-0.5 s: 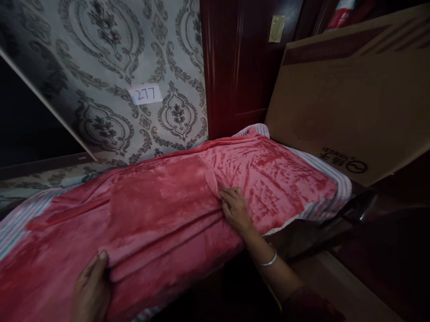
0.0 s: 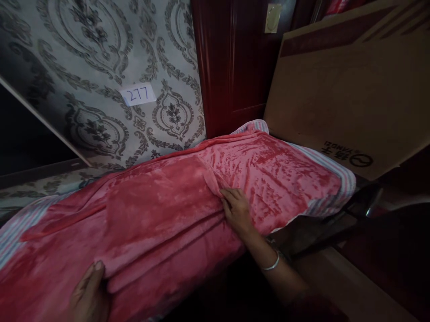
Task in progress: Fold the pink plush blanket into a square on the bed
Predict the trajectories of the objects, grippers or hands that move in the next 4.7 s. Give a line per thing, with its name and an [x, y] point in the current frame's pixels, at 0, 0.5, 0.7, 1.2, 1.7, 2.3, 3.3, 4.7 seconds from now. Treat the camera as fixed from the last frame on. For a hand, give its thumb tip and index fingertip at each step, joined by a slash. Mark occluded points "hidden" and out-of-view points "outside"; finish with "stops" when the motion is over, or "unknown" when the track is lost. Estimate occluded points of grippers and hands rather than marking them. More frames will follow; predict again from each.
right hand: [224, 198]/[216, 192] [231, 192]/[231, 193] [232, 193]/[232, 198] [222, 199]/[217, 198] [219, 201]/[219, 203] [222, 197]/[218, 196] [211, 213]/[200, 206] unknown

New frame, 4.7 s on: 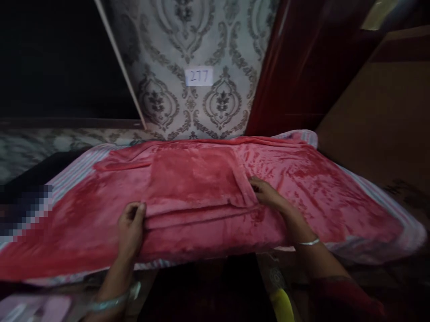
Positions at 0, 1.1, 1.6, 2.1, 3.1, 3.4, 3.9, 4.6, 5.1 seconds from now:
left hand: [145, 202]/[144, 208] [147, 200]/[146, 201] [147, 207]/[144, 194] [140, 200]/[138, 191] [167, 153]/[164, 151] [160, 160]/[160, 155] [158, 158]/[159, 154] stops

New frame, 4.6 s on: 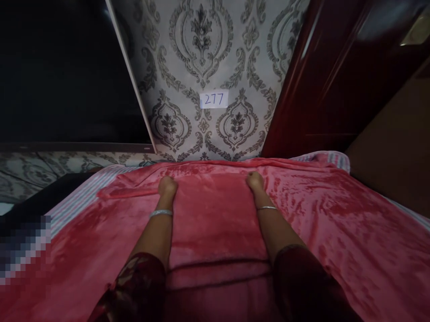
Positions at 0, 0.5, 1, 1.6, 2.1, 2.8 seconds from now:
left hand: [173, 181]/[172, 178] [171, 179]/[171, 179] [213, 195]/[214, 185] [198, 190]/[193, 180] [194, 190]/[188, 181] [192, 252]/[209, 234]
right hand: [248, 176]/[244, 177] [247, 173]/[246, 172] [213, 190]/[208, 181] [228, 185]/[229, 178] [231, 185]/[234, 177] [251, 250]/[231, 229]

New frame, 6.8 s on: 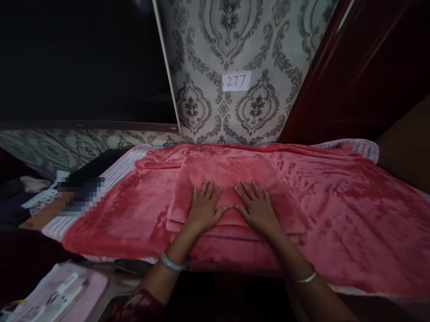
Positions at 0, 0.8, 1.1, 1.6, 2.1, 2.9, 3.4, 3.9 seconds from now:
folded pink plush blanket: [232, 192] [232, 192] [232, 192] [232, 192] [232, 191] [289, 138] [254, 165] [233, 177]
left hand: [224, 207]/[221, 188] [192, 217]/[192, 198] [184, 226]/[187, 205] [224, 232]/[232, 207] [281, 212]/[283, 208] [262, 37]/[263, 46] [186, 119]/[184, 118] [165, 165]/[163, 159]
right hand: [237, 204]/[234, 188] [263, 214]/[259, 197] [277, 234]/[276, 209] [293, 228]/[282, 206] [295, 220]/[298, 202] [267, 213]/[236, 196] unknown

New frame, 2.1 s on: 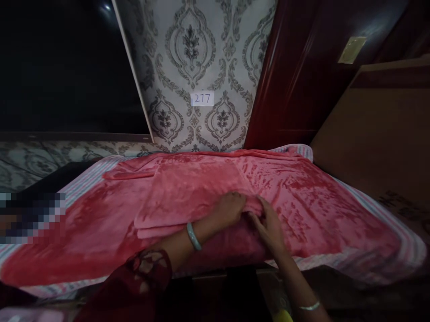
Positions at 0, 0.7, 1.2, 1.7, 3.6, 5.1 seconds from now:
folded pink plush blanket: [196, 191] [225, 144] [215, 168] [189, 176] [197, 197] [198, 201]
left hand: [243, 207]/[244, 204] [205, 76]/[207, 82] [156, 131]/[154, 131] [135, 173]/[132, 167] [178, 160]/[174, 157] [178, 169]/[175, 167]
right hand: [253, 212]/[256, 197] [225, 207]/[204, 197] unknown

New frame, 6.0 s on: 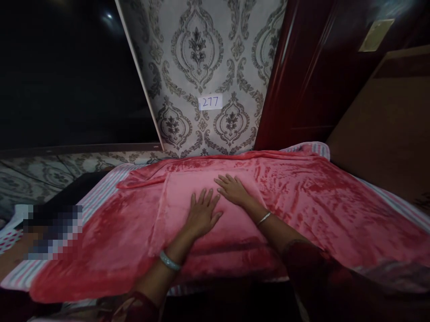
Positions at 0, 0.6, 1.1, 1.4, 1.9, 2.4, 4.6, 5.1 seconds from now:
folded pink plush blanket: [212, 209] [212, 209] [212, 209] [212, 209] [212, 209] [212, 209] [218, 226] [218, 226]
left hand: [220, 213]/[218, 196] [220, 213]/[219, 197] [199, 186]/[199, 181] [196, 184]/[193, 176] [188, 179]/[182, 175] [182, 181]/[178, 177] unknown
right hand: [218, 189]/[214, 180] [231, 174]/[231, 169] [206, 181]/[204, 177] [209, 180]/[209, 174] [222, 175]/[222, 174] [241, 179]/[242, 173] [253, 176]/[250, 183] [249, 178]/[251, 173]

